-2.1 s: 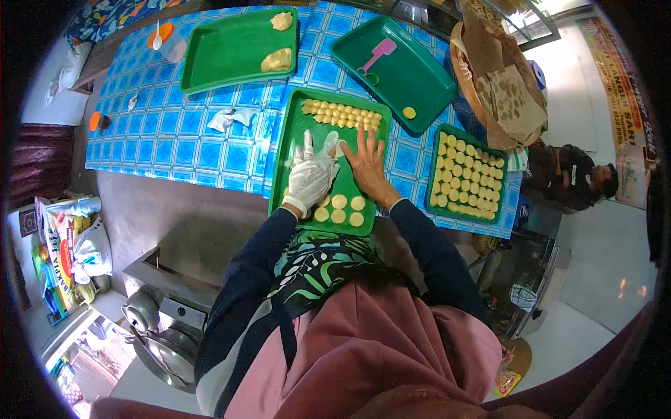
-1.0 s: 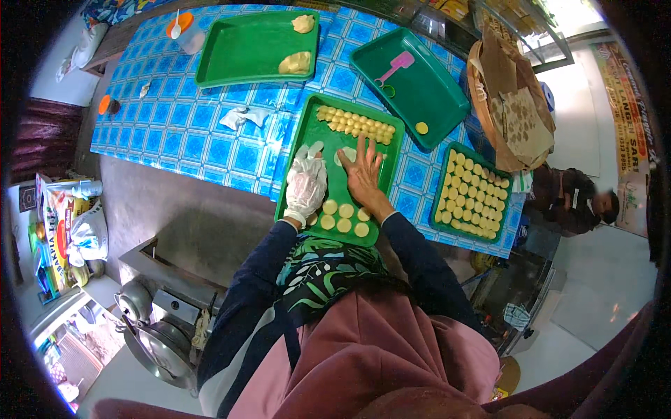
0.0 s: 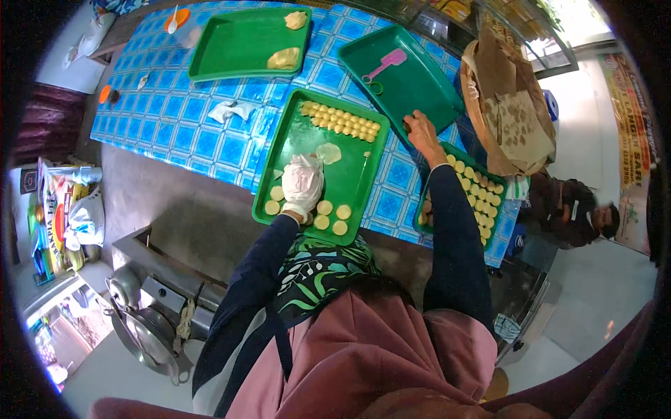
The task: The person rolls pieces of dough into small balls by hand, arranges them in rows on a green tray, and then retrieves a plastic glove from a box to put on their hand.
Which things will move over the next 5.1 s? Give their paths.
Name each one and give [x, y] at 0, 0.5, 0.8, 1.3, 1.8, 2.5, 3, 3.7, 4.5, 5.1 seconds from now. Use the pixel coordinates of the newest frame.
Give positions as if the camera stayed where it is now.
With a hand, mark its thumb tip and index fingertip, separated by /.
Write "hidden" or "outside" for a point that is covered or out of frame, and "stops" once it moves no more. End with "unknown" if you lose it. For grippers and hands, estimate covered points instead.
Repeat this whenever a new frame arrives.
round yellow dough piece: [414, 121] [419, 116] [410, 121] [376, 135] [334, 154] [333, 155] [328, 153] [339, 148] [351, 147] [363, 160]
thin pale dough wrapper: [328, 153] [328, 153] [328, 153] [328, 153] [324, 155] [326, 154] [329, 155] [337, 149] [350, 147] [362, 163]
white disposable glove: [302, 182] [302, 178] [309, 180] [306, 178] [303, 178] [309, 168] [310, 181] [307, 174] [314, 172] [325, 179]
left hand: [316, 165]/[310, 166] [316, 162]/[309, 167] [323, 159]/[313, 161] [318, 157]/[309, 157] [318, 156]/[315, 162] [325, 149]/[322, 155] [324, 166]/[322, 166] [334, 151]/[333, 139] [343, 152]/[347, 144] [352, 160]/[359, 148]
right hand: [409, 127]/[403, 119] [418, 118]/[413, 112] [410, 122]/[405, 114] [405, 132]/[399, 128] [335, 159]/[332, 145] [330, 159]/[328, 150] [332, 156]/[333, 147] [348, 154]/[346, 151] [357, 157]/[362, 150] [377, 167]/[378, 156]

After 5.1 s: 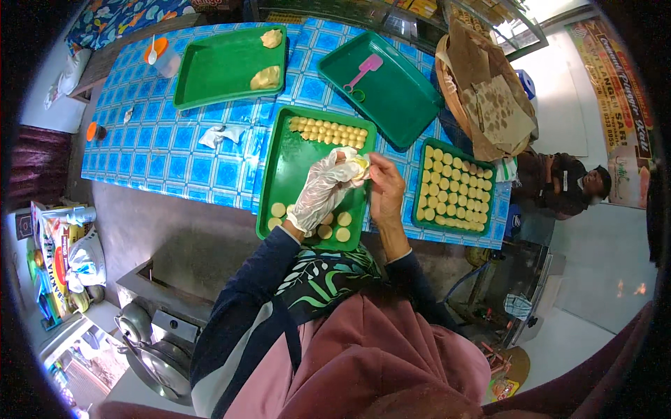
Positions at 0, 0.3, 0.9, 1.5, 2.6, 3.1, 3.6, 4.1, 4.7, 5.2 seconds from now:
round yellow dough piece: [360, 166] [365, 175] [368, 192] [364, 193] [353, 186] [352, 179] [352, 176] [354, 177] [357, 184] [348, 173]
white disposable glove: [325, 188] [330, 195] [333, 198] [337, 208] [325, 204] [325, 207] [325, 202] [326, 206] [325, 204] [328, 196]
left hand: [349, 167]/[353, 155] [360, 177]/[363, 165] [369, 186]/[369, 169] [360, 177]/[362, 170] [354, 190]/[357, 179] [360, 190]/[360, 184] [347, 175]/[350, 165] [352, 179]/[356, 170] [359, 182]/[362, 174] [340, 152]/[353, 139]
right hand: [373, 170]/[372, 159] [374, 180]/[372, 169] [375, 191]/[371, 179] [379, 192]/[366, 167] [359, 189]/[360, 173] [361, 182]/[356, 168] [356, 178]/[355, 165] [363, 181]/[356, 167] [368, 178]/[359, 177] [372, 191]/[354, 156]

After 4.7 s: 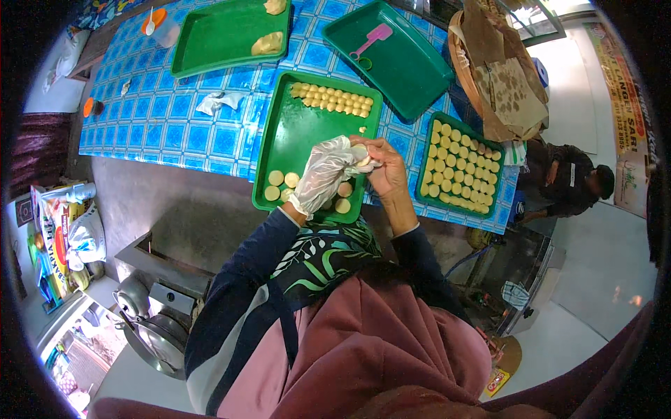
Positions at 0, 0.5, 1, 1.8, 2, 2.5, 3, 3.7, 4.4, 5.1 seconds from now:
round yellow dough piece: [360, 154] [350, 142] [353, 129] [382, 142] [403, 154] [422, 172] [437, 167] [419, 181] [464, 193] hidden
white disposable glove: [325, 173] [328, 165] [322, 156] [328, 161] [361, 177] [393, 200] [404, 199] [385, 199] [439, 214] [437, 239]
left hand: [362, 151]/[365, 143] [343, 119]/[358, 106] [345, 117]/[361, 100] [363, 131]/[376, 125] [398, 156]/[401, 149] [420, 172]/[423, 168] [430, 160]/[439, 161] [416, 173]/[422, 177] [469, 194]/[472, 190] [471, 225]/[464, 230]
right hand: [372, 148]/[363, 147] [375, 161]/[358, 124] [348, 142]/[366, 120] [388, 146]/[393, 135] [403, 159]/[409, 145] [421, 185]/[436, 161] [431, 181]/[447, 163] [533, 154]/[520, 130] [463, 197]/[460, 185] [447, 219]/[448, 212]

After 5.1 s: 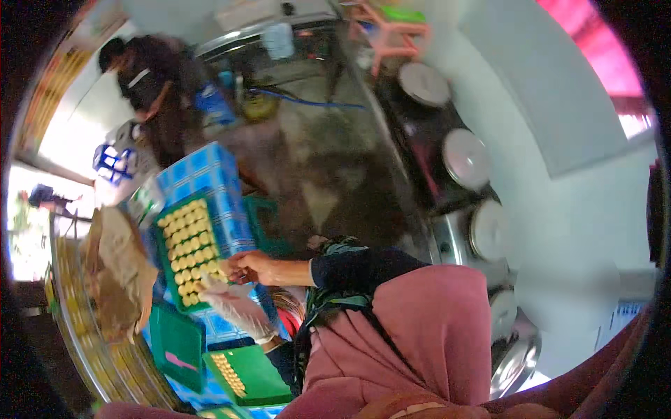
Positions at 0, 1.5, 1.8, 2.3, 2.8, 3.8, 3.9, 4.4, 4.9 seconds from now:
round yellow dough piece: hidden [186, 278] [193, 316] [241, 351] [241, 364] [229, 364] [224, 355] [215, 347] [213, 339]
white disposable glove: [239, 309] [249, 392] [240, 365] [269, 359] [272, 371] [252, 375] [248, 364] [241, 348] [241, 343]
left hand: [205, 291]/[216, 284] [227, 415]/[208, 392] [210, 362]/[209, 354] [238, 353]/[235, 350] [243, 375]/[242, 373] [231, 376]/[226, 372] [222, 362]/[217, 358] [217, 338]/[212, 339] [211, 343]/[207, 342]
right hand: [232, 261]/[227, 260] [180, 267]/[177, 268] [185, 308]/[185, 311] [238, 347]/[234, 347] [240, 359]/[238, 359] [233, 362]/[226, 366] [223, 349]/[217, 354] [216, 340]/[209, 347] [214, 335]/[211, 340]

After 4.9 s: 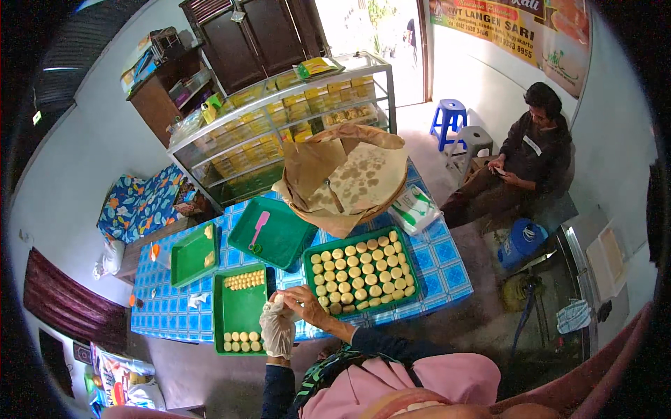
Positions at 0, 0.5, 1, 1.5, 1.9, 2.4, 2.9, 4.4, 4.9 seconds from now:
round yellow dough piece: [281, 300] [272, 306] [258, 303] [241, 308] [229, 310] [277, 319] [275, 333] hidden [268, 322]
white disposable glove: [277, 328] [265, 330] [239, 337] [235, 332] [220, 333] [190, 367] [198, 367] [250, 306] [235, 286]
left hand: [276, 299]/[279, 292] [274, 309]/[273, 301] [235, 312]/[242, 306] [236, 310]/[241, 311] [220, 308]/[225, 308] [175, 347]/[186, 341] [182, 349]/[194, 341] [255, 289]/[251, 283] [223, 266]/[230, 254]
right hand: [285, 301]/[281, 294] [280, 309]/[271, 298] [260, 300]/[261, 301] [246, 306]/[246, 301] [227, 305]/[228, 304] [279, 319]/[276, 319] [279, 330]/[278, 330] [253, 336]/[255, 336] [277, 347]/[278, 350]

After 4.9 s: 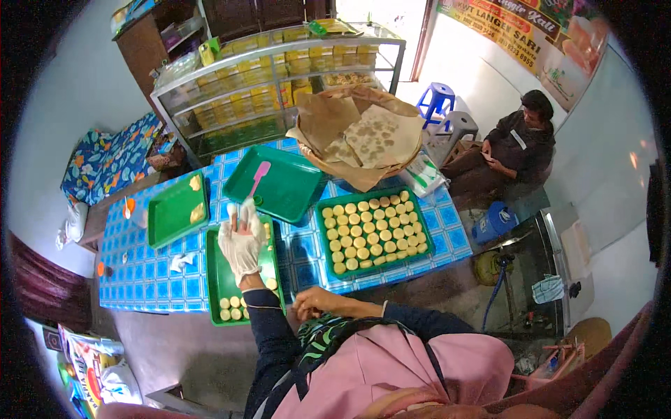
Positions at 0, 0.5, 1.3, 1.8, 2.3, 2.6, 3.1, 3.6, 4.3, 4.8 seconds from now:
white disposable glove: [241, 243] [264, 229] [280, 239] [295, 256] [292, 260] [296, 255] [301, 258] [370, 269] [442, 328] [481, 325]
left hand: [229, 218]/[237, 205] [255, 190]/[266, 184] [271, 205]/[285, 201] [307, 251]/[303, 248] [289, 273]/[293, 259] [269, 273]/[278, 266] [239, 256]/[257, 255] [340, 235]/[365, 246] [451, 291]/[455, 302] [481, 299]/[484, 312]
right hand: [297, 311]/[298, 314] [328, 310]/[319, 315] [296, 276]/[293, 268] [299, 227]/[300, 229] [308, 216]/[310, 216] [310, 216]/[307, 217] [339, 240]/[335, 237] [371, 272]/[370, 262] [447, 321]/[442, 319] [484, 330]/[490, 316]

